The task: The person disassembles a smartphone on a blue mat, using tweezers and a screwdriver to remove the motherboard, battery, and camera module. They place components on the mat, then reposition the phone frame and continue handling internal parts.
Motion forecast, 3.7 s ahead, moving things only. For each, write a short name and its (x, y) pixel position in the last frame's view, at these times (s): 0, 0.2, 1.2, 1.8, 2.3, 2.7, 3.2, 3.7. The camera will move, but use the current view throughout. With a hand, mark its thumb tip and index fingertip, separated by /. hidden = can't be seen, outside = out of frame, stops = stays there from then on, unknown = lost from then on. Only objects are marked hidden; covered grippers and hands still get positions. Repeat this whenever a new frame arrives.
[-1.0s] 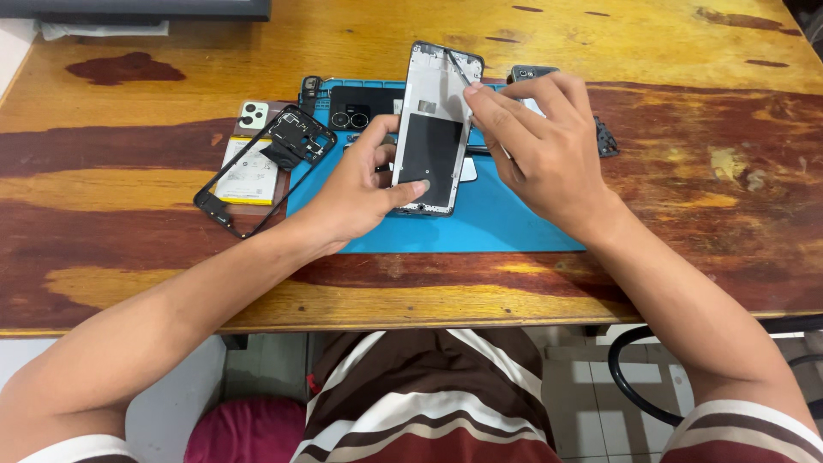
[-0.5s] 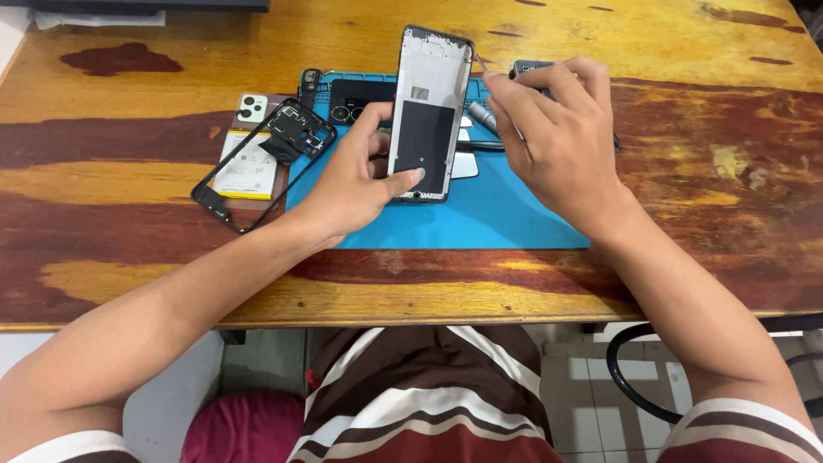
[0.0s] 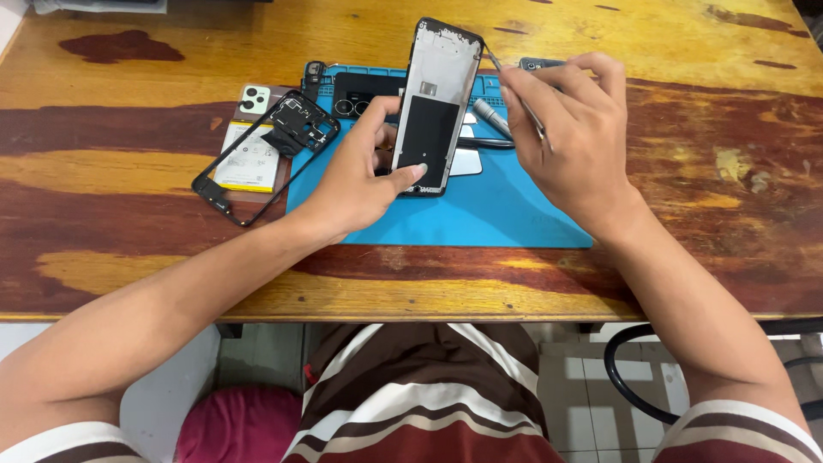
silver phone midframe with black pad: (435, 107) (437, 103) (435, 95) (430, 89) (422, 86) (420, 84) stops
thin metal pry tool: (518, 96) (527, 92) (526, 105) (509, 122) (488, 146) (477, 159) (472, 167) (473, 156)
left hand: (423, 170)/(418, 116) (422, 168)/(418, 112) (421, 163)/(415, 104) (417, 158)/(409, 97) (413, 152)/(404, 93) stops
right hand: (513, 84)/(509, 73) (522, 82)/(518, 74) (509, 96)/(511, 91) (489, 113)/(492, 116) (466, 144)/(471, 137) (459, 161)/(464, 156) (450, 173)/(464, 171) (452, 170)/(466, 182)

